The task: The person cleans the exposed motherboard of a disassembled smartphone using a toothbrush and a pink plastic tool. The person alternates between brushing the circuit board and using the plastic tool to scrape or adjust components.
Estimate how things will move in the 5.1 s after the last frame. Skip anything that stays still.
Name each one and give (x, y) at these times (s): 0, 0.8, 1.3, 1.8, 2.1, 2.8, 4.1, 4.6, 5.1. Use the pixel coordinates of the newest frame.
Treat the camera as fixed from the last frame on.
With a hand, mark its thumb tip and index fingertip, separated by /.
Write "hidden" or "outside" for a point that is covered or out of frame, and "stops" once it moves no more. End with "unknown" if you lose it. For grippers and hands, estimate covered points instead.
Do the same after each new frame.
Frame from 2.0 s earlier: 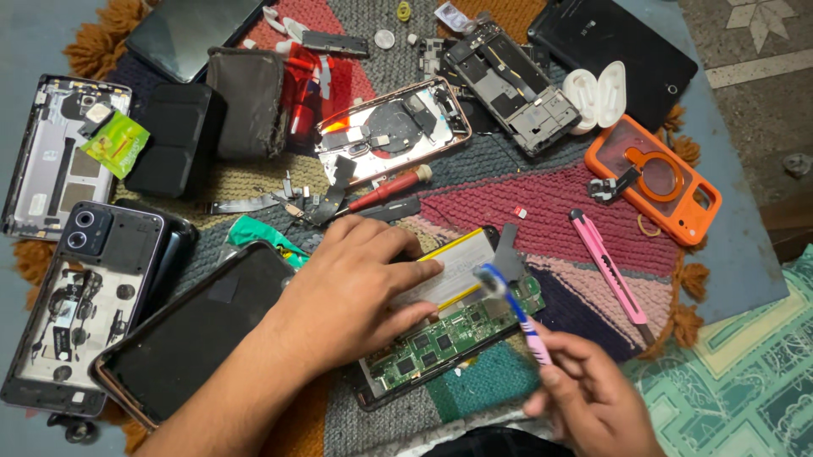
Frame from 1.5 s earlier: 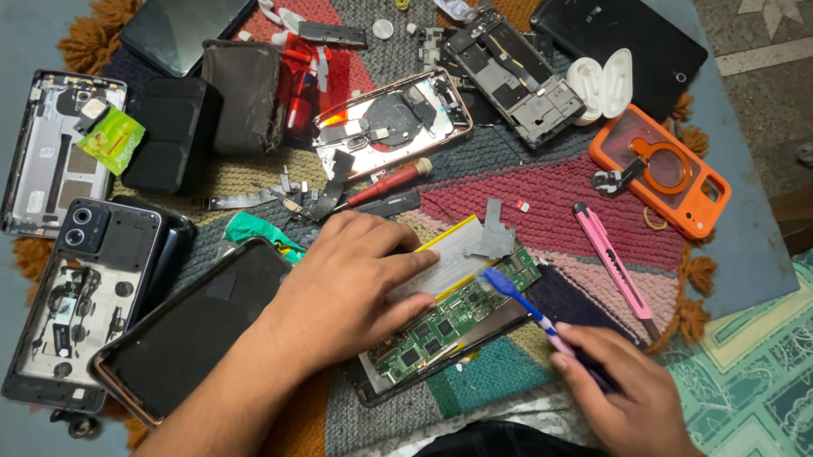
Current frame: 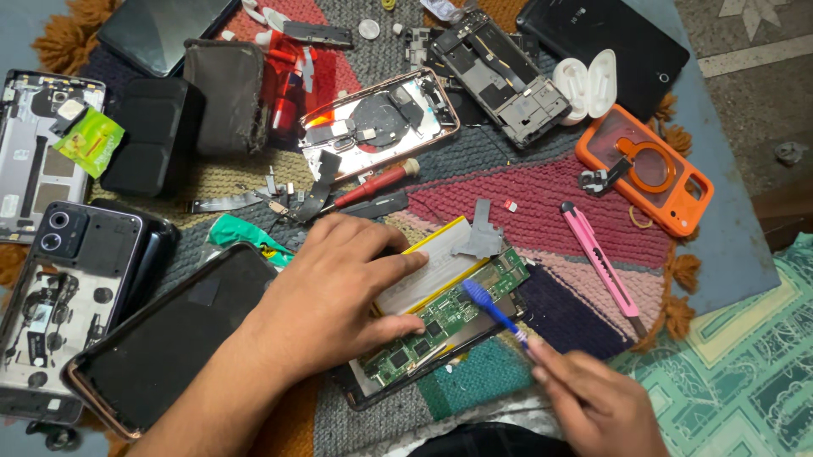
blue and pink toothbrush: (530, 344) (528, 344) (531, 340) (515, 350) (516, 345) (516, 351) (526, 332) (509, 356) (507, 364)
right hand: (539, 395)/(524, 355) (542, 393)/(525, 350) (544, 392)/(525, 350) (537, 394)/(520, 350) (534, 391)/(516, 345) (540, 392)/(522, 347) (543, 384)/(522, 338) (540, 389)/(522, 348) (540, 393)/(521, 350)

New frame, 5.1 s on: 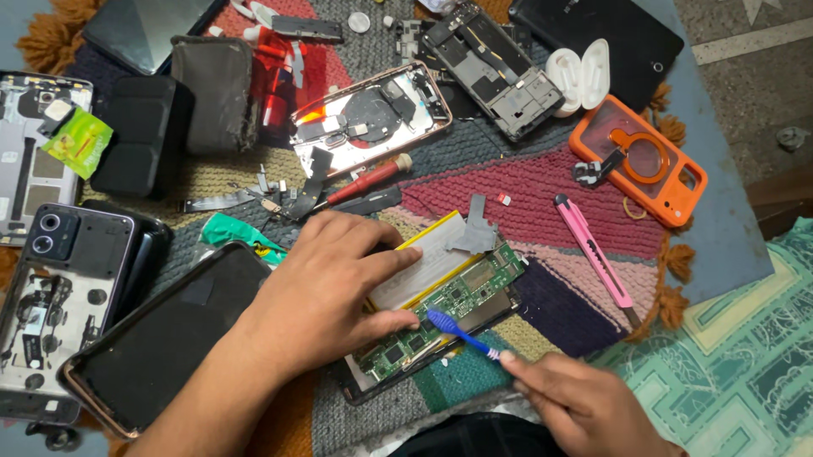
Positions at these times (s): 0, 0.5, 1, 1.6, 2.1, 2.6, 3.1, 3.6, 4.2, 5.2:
blue and pink toothbrush: (502, 357) (519, 331) (521, 330) (536, 318) (516, 343) (515, 349) (544, 316) (507, 332) (519, 350) (508, 369)
right hand: (536, 385)/(516, 343) (541, 382)/(519, 336) (548, 383)/(524, 337) (549, 370)/(535, 325) (546, 378)/(530, 334) (544, 381)/(529, 338) (552, 349)/(547, 306) (540, 361)/(522, 319) (551, 388)/(533, 344) (541, 398)/(517, 359)

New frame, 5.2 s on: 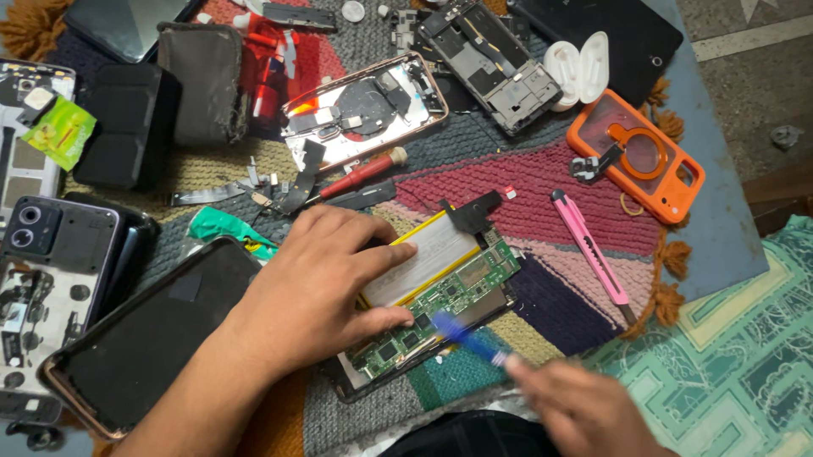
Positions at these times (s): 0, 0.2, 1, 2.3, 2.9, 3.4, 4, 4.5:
blue and pink toothbrush: (504, 362) (513, 346) (515, 247) stops
pink plastic utility knife: (592, 253) (592, 253) (586, 246) (578, 375) (523, 395) (515, 399) (491, 432) (492, 429)
left hand: (403, 328)/(409, 253) (403, 327)/(409, 252) (407, 321)/(406, 256) (383, 417)/(364, 390) (377, 407)/(363, 391) (372, 406)/(360, 391) (366, 406)/(354, 398) (367, 402)/(352, 389)
right hand: (537, 392)/(514, 353) (539, 381)/(524, 344) (586, 267)/(608, 223) (530, 367)/(536, 355) (469, 393)/(481, 377) (460, 400)/(471, 383) (439, 429)/(453, 416) (441, 424)/(453, 415)

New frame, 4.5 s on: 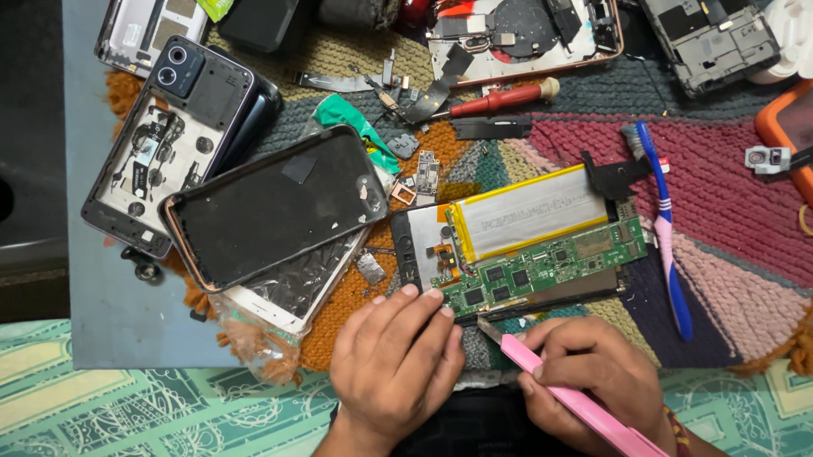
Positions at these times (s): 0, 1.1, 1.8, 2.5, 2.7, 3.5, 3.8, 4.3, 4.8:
blue and pink toothbrush: (663, 227) (663, 227) (689, 218) (719, 220) (753, 196) (749, 190) stops
pink plastic utility knife: (578, 404) (685, 381) (720, 370) (776, 349) (719, 306) (717, 296) (781, 339) (762, 367) (695, 373)
small silvery phone part: hidden hidden hidden hidden (671, 231) (669, 231) (697, 267) (638, 300) hidden
right hand: (522, 377)/(543, 374) (614, 330)/(649, 332) (658, 312)/(689, 312) (716, 270)/(727, 270) (686, 253)/(705, 228) (687, 238)/(708, 225) (720, 251)/(729, 253) (688, 300)/(724, 309) (618, 317)/(650, 312)

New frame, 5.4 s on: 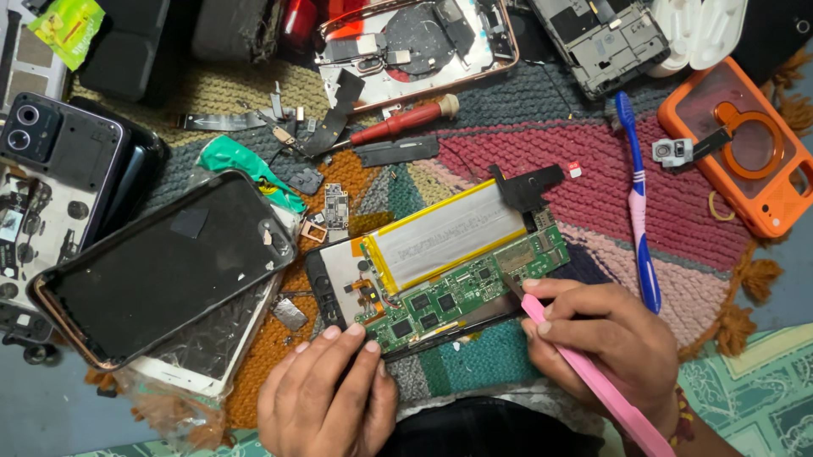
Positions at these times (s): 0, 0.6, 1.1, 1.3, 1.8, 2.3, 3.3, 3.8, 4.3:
pink plastic utility knife: (592, 374) (589, 374) (588, 377) (587, 375) (590, 377) (580, 379) (580, 378) (578, 378) (569, 383)
right hand: (524, 332)/(541, 322) (522, 331)/(537, 322) (532, 336)/(532, 326) (528, 335)/(536, 326) (524, 333)/(538, 324) (535, 348)/(529, 332) (529, 342)/(528, 330) (532, 340)/(533, 328) (525, 342)/(525, 333)

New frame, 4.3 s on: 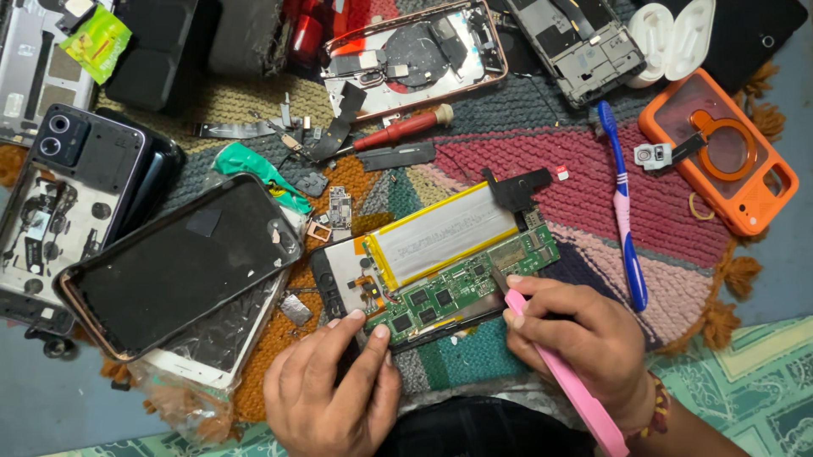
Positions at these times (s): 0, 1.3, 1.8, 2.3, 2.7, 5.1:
pink plastic utility knife: (563, 371) (578, 365) (569, 370) (576, 365) (568, 355) (568, 357)
left hand: (387, 356)/(381, 329) (388, 356)/(381, 330) (390, 356)/(384, 329) (389, 355)/(385, 328) (387, 352)/(384, 328) (407, 398)/(401, 398)
right hand: (520, 334)/(520, 324) (517, 309)/(540, 309) (508, 317)/(530, 318) (514, 313)/(538, 311) (513, 312)/(532, 307) (516, 317)/(538, 309)

